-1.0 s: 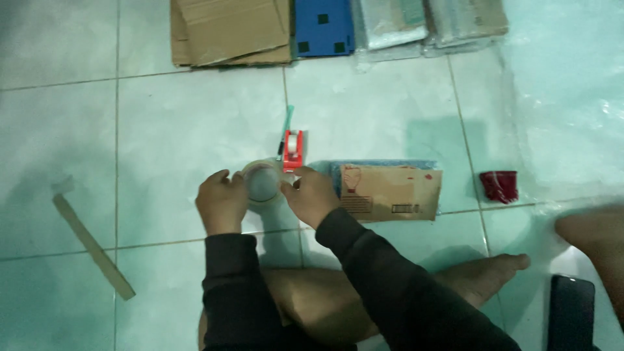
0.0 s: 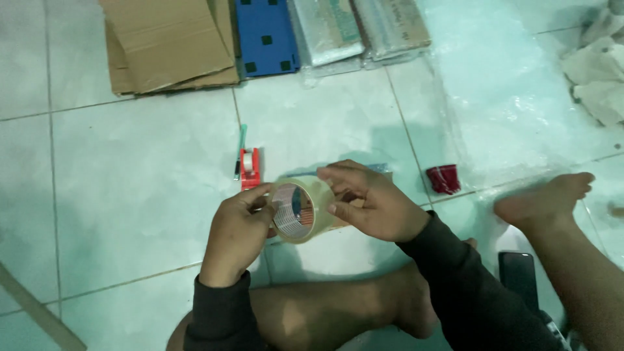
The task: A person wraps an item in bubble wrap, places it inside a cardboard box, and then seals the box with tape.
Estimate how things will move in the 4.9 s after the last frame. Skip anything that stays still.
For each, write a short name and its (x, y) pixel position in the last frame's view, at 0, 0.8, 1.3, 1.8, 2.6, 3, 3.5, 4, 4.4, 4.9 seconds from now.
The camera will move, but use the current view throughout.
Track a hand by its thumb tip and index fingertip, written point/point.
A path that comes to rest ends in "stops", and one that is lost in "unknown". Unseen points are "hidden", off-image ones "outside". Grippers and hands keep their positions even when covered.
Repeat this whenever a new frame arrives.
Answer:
roll of clear packing tape: (302, 209) (345, 223) (355, 240) (351, 232) (359, 227) (363, 229) (399, 238) (510, 269) outside outside
flat bubble-wrapped package with cardboard cover: (347, 200) (347, 200) (347, 200) (347, 200) (347, 200) (347, 200) (347, 200) (349, 199) (364, 218) (446, 270)
left hand: (275, 205)/(275, 185) (326, 218)/(326, 200) (365, 228)/(365, 212) (362, 219)/(360, 220) (370, 221)/(367, 206) (370, 218)/(372, 208) (395, 247)/(392, 203) (345, 210)/(328, 177) (347, 226)/(346, 209) (403, 272)/(397, 272)
right hand: (330, 203)/(318, 169) (360, 210)/(360, 205) (358, 219)/(363, 212) (355, 221)/(359, 196) (368, 209)/(366, 205) (370, 211)/(372, 207) (411, 229)/(410, 241) (545, 305)/(537, 297) outside outside

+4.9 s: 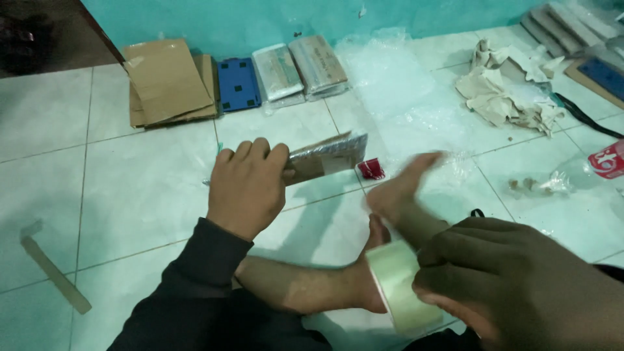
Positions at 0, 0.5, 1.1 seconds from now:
roll of clear packing tape: (402, 286) (328, 243) (319, 176)
flat bubble-wrapped package with cardboard cover: (299, 164) (293, 172) (281, 156)
left hand: (279, 169)/(276, 169) (273, 179)/(282, 182) (277, 160)/(287, 158)
right hand: (425, 302)/(428, 294) (342, 240)/(343, 238) (325, 175)/(327, 173)

